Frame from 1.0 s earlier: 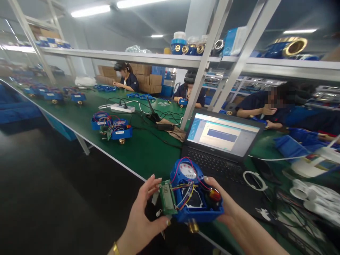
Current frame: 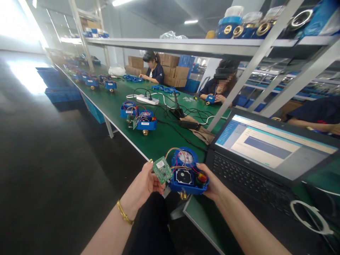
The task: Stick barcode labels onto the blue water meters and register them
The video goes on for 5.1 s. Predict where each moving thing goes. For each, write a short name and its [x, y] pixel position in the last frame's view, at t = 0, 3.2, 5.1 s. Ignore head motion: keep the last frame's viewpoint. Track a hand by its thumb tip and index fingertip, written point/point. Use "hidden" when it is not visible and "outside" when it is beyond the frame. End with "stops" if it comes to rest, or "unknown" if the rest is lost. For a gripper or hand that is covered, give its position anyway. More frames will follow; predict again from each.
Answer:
left hand: [155, 160]/[164, 177] outside unknown
right hand: [193, 164]/[187, 168] outside outside

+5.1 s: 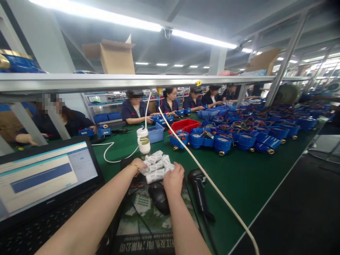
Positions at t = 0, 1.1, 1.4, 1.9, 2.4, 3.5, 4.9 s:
strip of white barcode labels: [157, 166] [156, 168] [152, 161] [159, 172] [152, 174] [150, 172] [151, 175]
right hand: [172, 172]/[174, 163] [171, 171]/[170, 161] [168, 167]/[167, 162] [168, 163]/[170, 155] [159, 172]/[163, 155] unknown

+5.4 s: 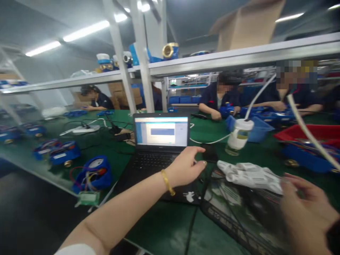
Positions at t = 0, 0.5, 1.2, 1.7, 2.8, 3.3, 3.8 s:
blue water meter: [94, 176] [94, 176] [94, 176] [91, 184] [95, 182] stops
green circuit board: [88, 198] [88, 198] [98, 168] [104, 159] stops
single barcode label: hidden [193, 173] [117, 200] [90, 192] [94, 187] stops
left hand: [201, 161]/[202, 149] [44, 200]/[68, 183] [84, 162]/[87, 168] [85, 163]/[89, 163] [89, 161]/[91, 162] stops

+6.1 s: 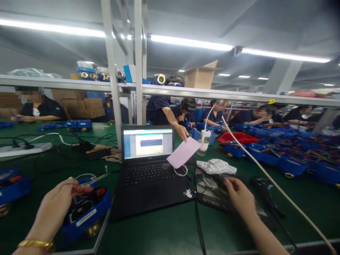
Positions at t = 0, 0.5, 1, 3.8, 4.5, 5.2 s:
green circuit board: hidden [91, 181] [92, 182] hidden hidden [89, 191]
pink paper slip: [184, 152] [181, 163] [171, 163] [160, 187] stops
black computer mouse: [228, 184] [229, 184] [229, 184] [222, 179] [222, 181] [223, 178]
right hand: [224, 182]/[224, 180] [201, 175]/[195, 173] [189, 170]/[179, 164] [218, 184]/[213, 174] [220, 183]/[216, 175] [220, 181]/[216, 173]

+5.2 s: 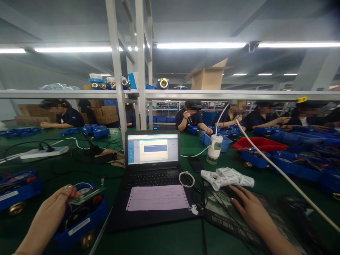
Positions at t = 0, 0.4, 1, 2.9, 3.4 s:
black computer mouse: [236, 193] [235, 194] [233, 193] [243, 209] hidden
left hand: [73, 186]/[76, 189] [72, 186]/[75, 190] [72, 186]/[75, 192] [74, 188]/[76, 197] [75, 187]/[76, 197]

